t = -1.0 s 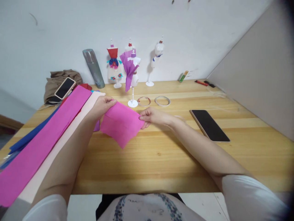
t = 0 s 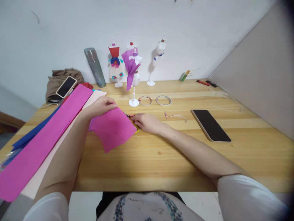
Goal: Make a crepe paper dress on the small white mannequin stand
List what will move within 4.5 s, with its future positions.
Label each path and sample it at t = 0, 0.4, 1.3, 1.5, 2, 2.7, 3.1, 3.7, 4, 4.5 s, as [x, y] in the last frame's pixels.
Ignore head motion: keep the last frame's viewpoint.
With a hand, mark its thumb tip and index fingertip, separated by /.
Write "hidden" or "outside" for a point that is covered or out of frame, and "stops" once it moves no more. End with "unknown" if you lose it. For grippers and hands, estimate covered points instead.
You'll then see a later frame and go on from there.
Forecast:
pink crepe paper sheet: [113, 128] [115, 122] [116, 126] [123, 130] [132, 120] [140, 106] [134, 115] [117, 109] [110, 107] [110, 108]
scissors with yellow and red handles: [134, 122] [136, 127] [145, 105] [143, 111] [154, 101] [165, 93] [152, 105] [158, 97] [157, 104] [153, 109]
left hand: [118, 106]/[113, 110] [115, 101]/[109, 106] [118, 103]/[112, 108] [130, 109]/[122, 114] [113, 91]/[126, 103] [122, 99]/[120, 92] [135, 113]/[133, 110] [111, 94]/[112, 93] [106, 93]/[108, 91] [103, 89]/[106, 88]
right hand: [135, 122]/[130, 123] [137, 124]/[131, 117] [137, 114]/[137, 105] [131, 122]/[138, 111] [140, 106]/[148, 101] [151, 96]/[158, 92] [137, 112]/[144, 104] [149, 98]/[150, 96] [161, 107]/[147, 110] [155, 114]/[156, 119]

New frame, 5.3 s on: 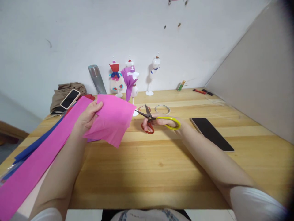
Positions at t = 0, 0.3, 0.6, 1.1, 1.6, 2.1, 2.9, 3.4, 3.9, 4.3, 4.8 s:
pink crepe paper sheet: [111, 119] [114, 121] [115, 122] [115, 121] [112, 119] [111, 116] [115, 117] [123, 122] [120, 117] [119, 121] [118, 121]
left hand: [105, 103]/[105, 103] [109, 105]/[110, 106] [111, 107]/[114, 107] [111, 109]/[112, 108] [108, 107]/[111, 105] [107, 106]/[108, 104] [111, 107]/[111, 106] [116, 101]/[118, 106] [117, 111]/[116, 108] [117, 110]/[114, 106] [114, 109]/[113, 105]
right hand: [155, 125]/[149, 123] [157, 122]/[153, 129] [158, 121]/[150, 128] [156, 125]/[149, 128] [152, 130]/[149, 130] [149, 128]/[148, 128] [149, 128]/[148, 128] [149, 127]/[149, 129] [150, 126]/[150, 128] [150, 128]/[147, 127] [155, 127]/[148, 132]

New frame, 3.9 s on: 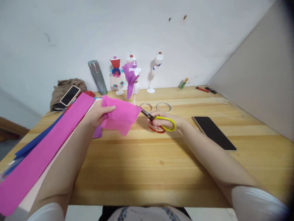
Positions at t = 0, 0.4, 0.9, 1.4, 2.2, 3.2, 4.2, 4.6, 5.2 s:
pink crepe paper sheet: [120, 115] [120, 118] [119, 119] [121, 121] [124, 123] [123, 123] [125, 123] [124, 124] [122, 120]
left hand: [117, 108]/[116, 105] [117, 107]/[115, 103] [114, 106]/[113, 102] [117, 109]/[116, 104] [122, 115]/[117, 112] [120, 116]/[116, 111] [122, 116]/[117, 113] [121, 116]/[118, 111] [119, 108]/[117, 107]
right hand: [152, 124]/[151, 126] [151, 126]/[148, 125] [157, 125]/[150, 130] [155, 124]/[150, 134] [154, 123]/[148, 131] [149, 125]/[148, 130] [151, 125]/[148, 131] [150, 126]/[150, 131] [153, 126]/[147, 131]

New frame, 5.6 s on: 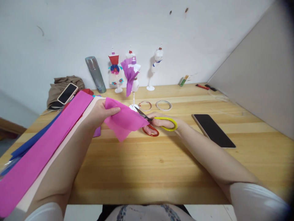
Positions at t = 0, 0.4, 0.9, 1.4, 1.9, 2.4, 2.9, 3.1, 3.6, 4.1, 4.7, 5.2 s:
pink crepe paper sheet: [125, 119] [126, 119] [127, 120] [127, 122] [126, 123] [127, 124] [130, 124] [130, 124] [129, 124] [129, 124] [129, 124] [132, 126]
left hand: [121, 109]/[120, 108] [122, 110]/[120, 108] [124, 113]/[121, 112] [122, 115]/[120, 113] [121, 115]/[119, 114] [122, 113]/[118, 113] [126, 116]/[122, 115] [126, 116]/[122, 115] [126, 113]/[126, 112] [127, 114]/[126, 112] [127, 113]/[125, 112] [131, 116]/[129, 114]
right hand: [154, 123]/[148, 131] [156, 123]/[153, 133] [153, 123]/[152, 133] [156, 124]/[154, 134] [156, 125]/[152, 133] [155, 124]/[150, 130] [154, 125]/[151, 135] [154, 125]/[153, 135] [154, 124]/[154, 133] [154, 124]/[156, 132] [154, 124]/[153, 134] [152, 123]/[151, 130]

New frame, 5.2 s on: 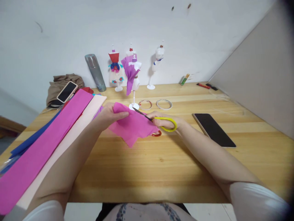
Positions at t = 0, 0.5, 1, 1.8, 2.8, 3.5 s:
left hand: [131, 114]/[129, 113] [132, 114]/[129, 113] [132, 115]/[129, 115] [127, 109]/[126, 112] [130, 113]/[124, 118] [132, 118]/[128, 119]

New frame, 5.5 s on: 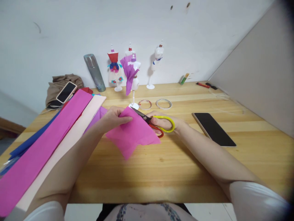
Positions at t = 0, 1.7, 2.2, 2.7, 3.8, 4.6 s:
pink crepe paper sheet: [131, 131] [74, 108] [60, 122] [93, 111] [126, 113] [122, 123]
scissors with yellow and red handles: [152, 121] [147, 123] [147, 123] [150, 129] [161, 120] [163, 116]
small pink crepe paper offcut: hidden [84, 106] [85, 114] stops
left hand: [133, 120]/[128, 123] [68, 95]/[61, 98] [51, 89]/[48, 105] [92, 92]/[89, 93] [119, 110]/[119, 117] [137, 128]/[138, 129]
right hand: [151, 120]/[153, 131] [137, 126]/[145, 127] [136, 128]/[144, 129] [145, 135]/[144, 125] [161, 127]/[155, 117] [137, 133]/[130, 126]

